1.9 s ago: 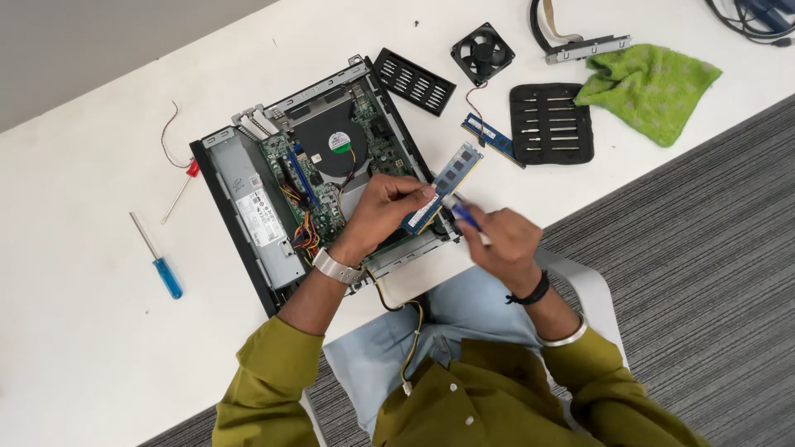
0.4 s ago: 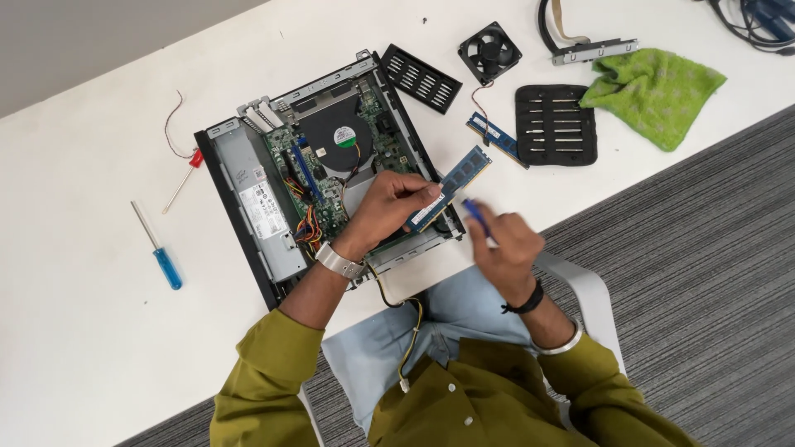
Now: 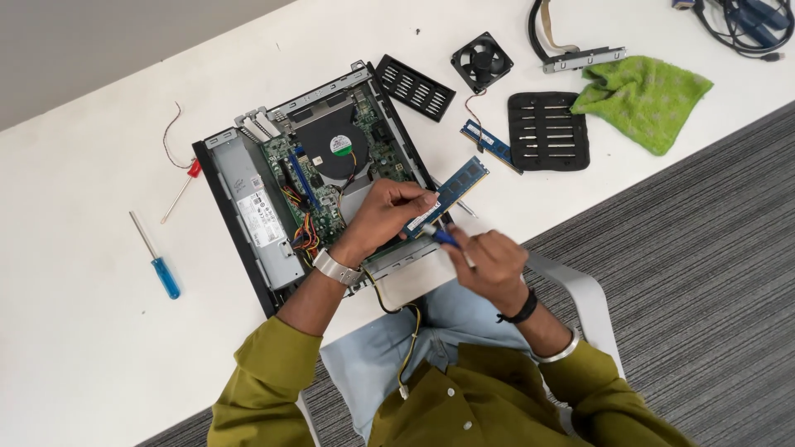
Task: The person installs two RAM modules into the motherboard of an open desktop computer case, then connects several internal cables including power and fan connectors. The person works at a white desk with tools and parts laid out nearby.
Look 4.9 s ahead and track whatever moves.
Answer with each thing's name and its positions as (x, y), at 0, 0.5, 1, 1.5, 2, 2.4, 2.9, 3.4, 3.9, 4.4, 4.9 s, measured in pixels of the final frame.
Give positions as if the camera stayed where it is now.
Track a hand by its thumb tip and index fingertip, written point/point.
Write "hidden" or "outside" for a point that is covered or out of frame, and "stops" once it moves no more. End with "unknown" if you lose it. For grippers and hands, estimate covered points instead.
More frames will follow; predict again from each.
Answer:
blue RAM module: (446, 196) (443, 198) (439, 195) (427, 184) (428, 185) (423, 190) (430, 188) (383, 222) (374, 219) (377, 222) (373, 236)
small blue-handled brush: (448, 241) (443, 241) (484, 219) (474, 213) (433, 219) (465, 196) (476, 207) (483, 180) (475, 183) stops
left hand: (433, 197)/(437, 207) (432, 197)/(434, 208) (428, 196)/(434, 208) (417, 183)/(439, 180) (416, 180)/(443, 176) (413, 189)/(440, 185) (421, 184)/(432, 189) (378, 230)/(373, 220) (368, 232)/(365, 220) (369, 237)/(366, 225) (344, 265)/(349, 246)
right hand: (443, 243)/(450, 231) (450, 231)/(459, 221) (478, 207)/(487, 196) (462, 215)/(472, 201) (433, 221)/(441, 206) (447, 208)/(457, 193) (456, 215)/(462, 203) (482, 186)/(487, 181) (465, 179)/(473, 173) (395, 216)/(389, 200) (403, 217)/(395, 219)

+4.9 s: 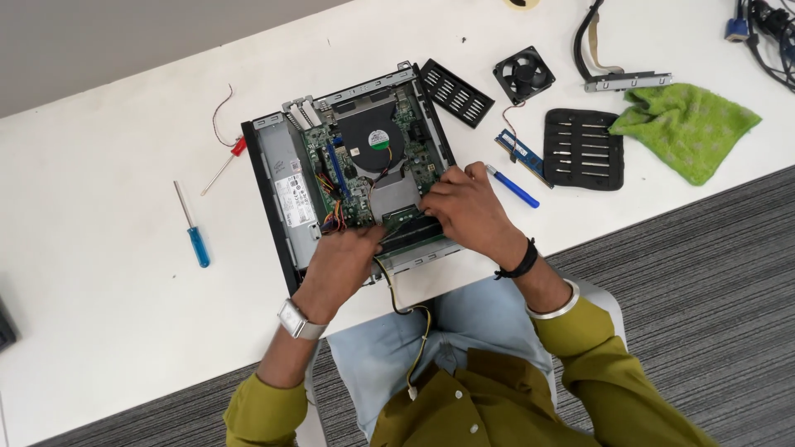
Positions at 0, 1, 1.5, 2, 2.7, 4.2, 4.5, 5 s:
blue RAM module: (405, 226) (400, 226) (400, 226) (400, 226) (399, 227) (407, 232) (407, 239) (391, 243)
left hand: (374, 251)/(381, 233) (363, 243)/(364, 240) (362, 243)/(361, 244) (361, 241)/(362, 242) (363, 243)/(362, 243) (367, 246)/(371, 242) (380, 243)/(369, 243) (360, 251)/(369, 228)
right hand: (436, 210)/(429, 211) (442, 206)/(433, 209) (435, 208)/(435, 211) (436, 214)/(439, 214) (437, 218)/(441, 219) (443, 218)/(440, 223) (451, 219)/(444, 228) (421, 238)/(413, 238)

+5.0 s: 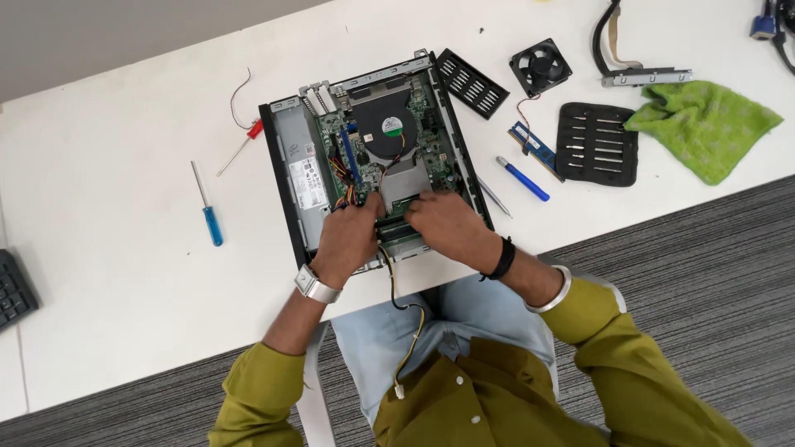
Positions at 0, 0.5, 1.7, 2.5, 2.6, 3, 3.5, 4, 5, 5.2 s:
blue RAM module: (397, 225) (401, 210) (416, 215) (401, 199) (395, 198) (393, 203) hidden hidden hidden (429, 202)
left hand: (367, 232)/(376, 209) (367, 228)/(375, 209) (375, 233)/(379, 228) (407, 229)/(410, 229) (409, 227)/(415, 224) (412, 218)/(414, 219) (441, 227)/(454, 205) (435, 232)/(463, 217) (438, 223)/(455, 198) (426, 231)/(435, 204)
right hand: (427, 222)/(419, 221) (424, 223)/(422, 224) (428, 219)/(424, 219) (468, 223)/(451, 177) (463, 222)/(447, 175) (464, 202)/(435, 177) (513, 220)/(504, 210) (496, 232)/(490, 226) (490, 227)/(487, 221) (491, 229)/(498, 217)

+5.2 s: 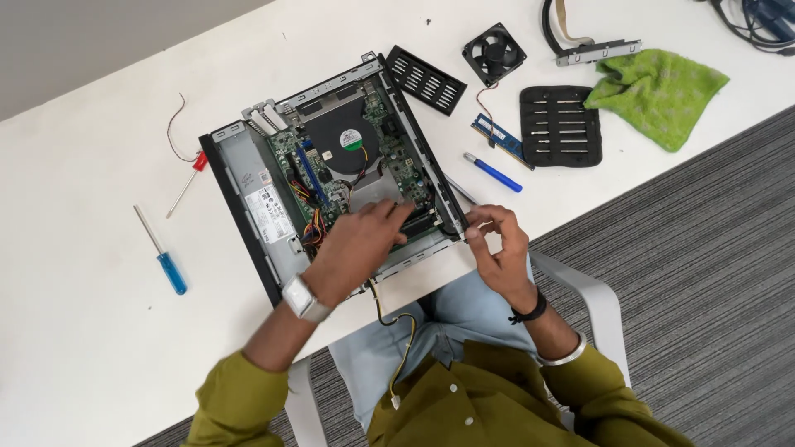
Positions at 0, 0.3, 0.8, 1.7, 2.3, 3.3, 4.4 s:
blue RAM module: (502, 140) (501, 140) (494, 142) (415, 141) (406, 149) (423, 158) (427, 168)
small blue-handled brush: (494, 173) (494, 173) (494, 173) (496, 181) (497, 150) (421, 217) (443, 210)
left hand: (403, 238)/(407, 207) (400, 295)/(394, 268) (397, 290)/(387, 266) (407, 157)/(414, 135) (393, 160)/(400, 151) (406, 172)/(416, 157) (411, 180)/(423, 168)
right hand: (469, 226)/(475, 213) (519, 155)/(515, 144) (503, 162)/(515, 150) (493, 176)/(504, 155) (498, 169)/(499, 157) (441, 223)/(440, 211) (455, 211)/(454, 198)

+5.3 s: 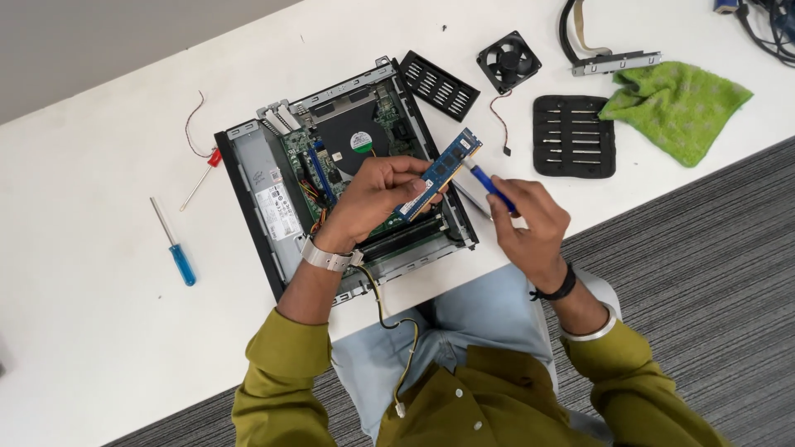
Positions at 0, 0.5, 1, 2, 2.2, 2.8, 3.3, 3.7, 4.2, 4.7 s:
blue RAM module: (440, 174) (443, 176) (441, 175) (403, 233) (407, 232) (395, 209) (393, 224) (392, 231) (390, 238) (378, 226)
small blue-handled brush: (491, 186) (448, 219) (481, 199) (512, 167) (504, 171) stops
left hand: (426, 187)/(439, 175) (429, 188)/(442, 178) (428, 187)/(441, 179) (384, 244)/(384, 235) (391, 240)/(389, 230) (352, 267)/(353, 259) (352, 275)/(351, 266) (351, 273)/(346, 272) (371, 252)/(366, 249) (361, 246)/(358, 239)
right hand: (483, 203)/(486, 187) (465, 221)/(467, 208) (478, 210)/(481, 194) (513, 174)/(516, 162) (462, 208)/(466, 186) (416, 214)/(418, 207) (413, 224)/(413, 219) (416, 227)/(413, 224) (411, 244)/(401, 220) (431, 277)/(454, 236)

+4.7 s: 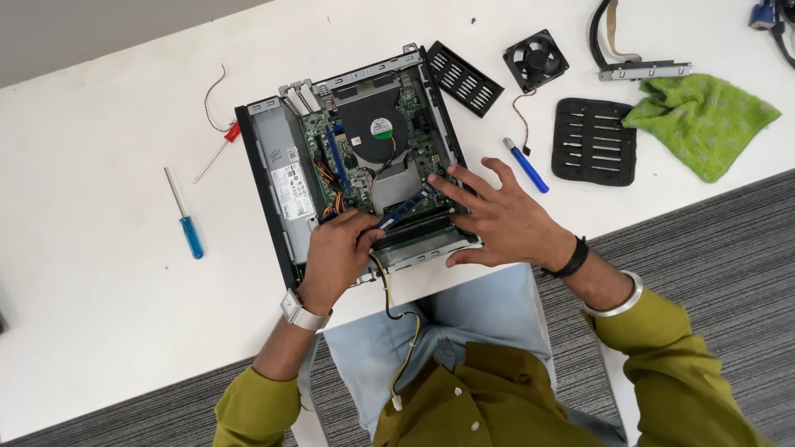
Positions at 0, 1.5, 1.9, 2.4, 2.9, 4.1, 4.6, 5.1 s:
blue RAM module: (399, 212) (413, 227) (414, 227) (413, 229) (412, 232) (407, 235) (408, 236) (401, 241)
left hand: (381, 231)/(378, 224) (378, 240)/(378, 233) (380, 242)/(380, 236) (380, 244)/(380, 238) (377, 244)/(377, 241) (384, 254)/(369, 229) (377, 250)/(372, 225) (361, 250)/(367, 239)
right hand: (448, 266)/(474, 227) (455, 217)/(454, 221) (458, 217)/(456, 222) (456, 219)/(458, 226) (462, 220)/(456, 225) (446, 229)/(440, 213) (441, 228)/(438, 214) (422, 245)/(429, 228)

